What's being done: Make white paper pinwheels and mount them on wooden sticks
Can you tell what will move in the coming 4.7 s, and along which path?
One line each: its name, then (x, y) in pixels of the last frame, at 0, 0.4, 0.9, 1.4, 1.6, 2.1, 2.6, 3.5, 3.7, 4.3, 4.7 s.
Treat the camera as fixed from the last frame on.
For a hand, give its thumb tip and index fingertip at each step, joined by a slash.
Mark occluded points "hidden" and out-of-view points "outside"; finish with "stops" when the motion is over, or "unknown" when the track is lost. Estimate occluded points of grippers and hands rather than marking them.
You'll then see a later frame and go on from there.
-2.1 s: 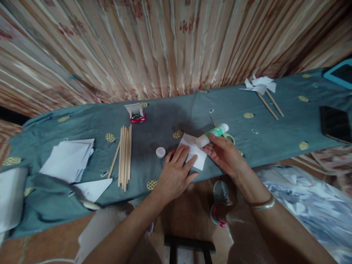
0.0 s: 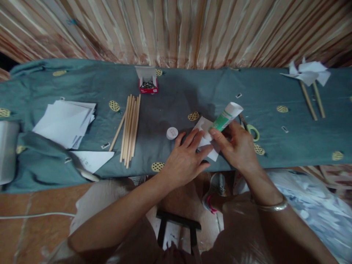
green and white glue stick: (223, 121) (220, 124) (222, 128) (225, 124) (224, 123) (219, 125) (225, 126) (222, 120) (221, 121) (252, 116) (241, 120)
left hand: (208, 165)/(213, 148) (208, 164)/(212, 148) (208, 164)/(213, 149) (209, 165)/(213, 150) (208, 165)/(213, 150) (208, 164)/(212, 150) (209, 165)/(214, 149) (208, 166)/(213, 150) (208, 165)/(213, 150) (195, 146)/(198, 128) (182, 134)/(179, 124)
right hand: (211, 130)/(215, 130) (208, 134)/(213, 133) (211, 139)/(215, 137) (213, 135)/(218, 132) (212, 134)/(217, 131) (208, 136)/(214, 135) (213, 137)/(219, 137) (209, 132)/(215, 131) (209, 133)/(214, 133) (251, 115)/(242, 122) (244, 118)/(233, 123)

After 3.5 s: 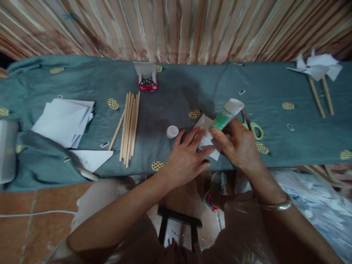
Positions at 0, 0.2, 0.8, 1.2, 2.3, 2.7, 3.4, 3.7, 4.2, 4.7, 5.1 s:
green and white glue stick: (224, 118) (223, 119) (256, 114) (243, 117) (221, 126) (210, 128) (168, 119) stops
white glue stick cap: (172, 132) (172, 132) (175, 129) (177, 127) (191, 133) (186, 136) (162, 129) (153, 127) stops
left hand: (209, 165)/(215, 149) (209, 164)/(215, 149) (196, 145)/(199, 126) (183, 133)/(180, 122) (198, 142)/(193, 127) (194, 143)/(190, 130) (173, 132)/(170, 113) (210, 160)/(212, 152) (206, 155)/(209, 151) (208, 161)/(211, 159) (208, 164)/(218, 157)
right hand: (211, 130)/(216, 129) (210, 132)/(215, 131) (255, 112)/(245, 120) (248, 115)/(236, 121) (222, 129)/(218, 129) (207, 131)/(204, 132) (229, 132)/(223, 126) (231, 143)/(219, 136) (229, 146)/(218, 139) (220, 159)/(218, 159) (219, 154)/(216, 156)

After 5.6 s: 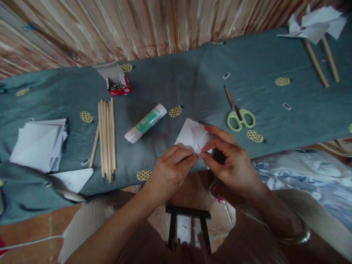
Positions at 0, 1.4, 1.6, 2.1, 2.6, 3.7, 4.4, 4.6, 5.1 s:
left hand: (195, 165)/(201, 159) (195, 161)/(200, 156) (196, 161)/(201, 157) (194, 161)/(200, 156) (182, 155)/(188, 151) (184, 149)/(187, 142) (185, 148)/(187, 138) (185, 148)/(188, 138) (186, 150)/(189, 147)
right hand: (204, 153)/(203, 154) (207, 155)/(194, 148) (207, 157)/(192, 148) (216, 151)/(204, 133) (216, 151)/(205, 135) (208, 155)/(198, 145) (204, 156)/(193, 145) (202, 156)/(190, 144) (198, 153)/(188, 144)

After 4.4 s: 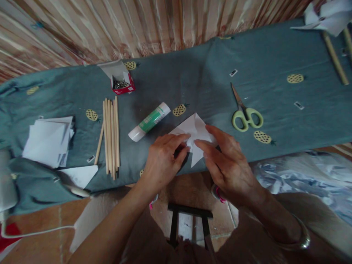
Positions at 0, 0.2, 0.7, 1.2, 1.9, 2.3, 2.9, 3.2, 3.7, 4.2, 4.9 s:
white paper square with diagonal cuts: (193, 137) (193, 137) (192, 136) (188, 134) (191, 138) (191, 138) (192, 144) (193, 143) (195, 147) stops
left hand: (188, 148)/(191, 138) (188, 147)/(191, 137) (189, 150)/(192, 147) (190, 154)/(191, 152) (188, 158)/(191, 151) (189, 161)/(193, 154) (196, 165)/(199, 161) (194, 165)/(195, 163) (193, 172)/(198, 168) (196, 173)/(201, 168) (198, 172)/(201, 168)
right hand: (208, 157)/(196, 145) (205, 157)/(193, 144) (201, 153)/(191, 143) (197, 149)/(188, 145) (213, 144)/(203, 130) (213, 146)/(203, 133) (218, 158)/(206, 149) (217, 165)/(206, 151) (208, 160)/(204, 162) (205, 157)/(201, 159) (204, 156)/(201, 159)

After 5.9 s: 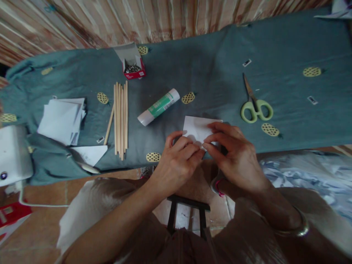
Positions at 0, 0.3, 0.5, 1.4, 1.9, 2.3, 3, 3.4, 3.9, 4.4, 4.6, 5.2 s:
white paper square with diagonal cuts: (198, 133) (197, 133) (197, 134) (204, 137) (205, 136) (205, 134) (205, 136) (204, 136) stops
left hand: (201, 157)/(205, 154) (202, 155)/(205, 155) (204, 155)/(204, 155) (194, 147)/(198, 146) (196, 148)/(201, 145) (207, 158)/(207, 153) (200, 158)/(201, 155) (200, 160)/(201, 156) (201, 160)/(201, 157) (201, 160)/(201, 158) (202, 160)/(202, 158) (203, 160)/(206, 156)
right hand: (209, 143)/(204, 145) (208, 145)/(200, 144) (210, 147)/(199, 143) (224, 134)/(213, 122) (226, 137)/(214, 131) (224, 141)/(214, 136) (221, 150)/(217, 150) (214, 143)/(215, 147) (213, 143)/(210, 146) (212, 142)/(210, 146) (212, 142)/(209, 145) (212, 143)/(207, 142)

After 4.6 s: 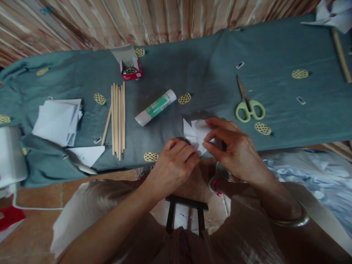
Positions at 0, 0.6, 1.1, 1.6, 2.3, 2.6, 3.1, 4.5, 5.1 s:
left hand: (198, 158)/(199, 157) (200, 159)/(202, 155) (200, 159)/(202, 155) (202, 157)/(202, 154) (204, 156)/(207, 150) (196, 150)/(198, 147) (201, 154)/(198, 148) (192, 158)/(192, 157) (198, 161)/(204, 155)
right hand: (208, 142)/(206, 144) (208, 142)/(203, 142) (208, 147)/(198, 142) (210, 152)/(196, 142) (220, 132)/(215, 115) (222, 131)/(216, 115) (223, 135)/(214, 125) (210, 148)/(206, 149) (207, 142)/(206, 146)

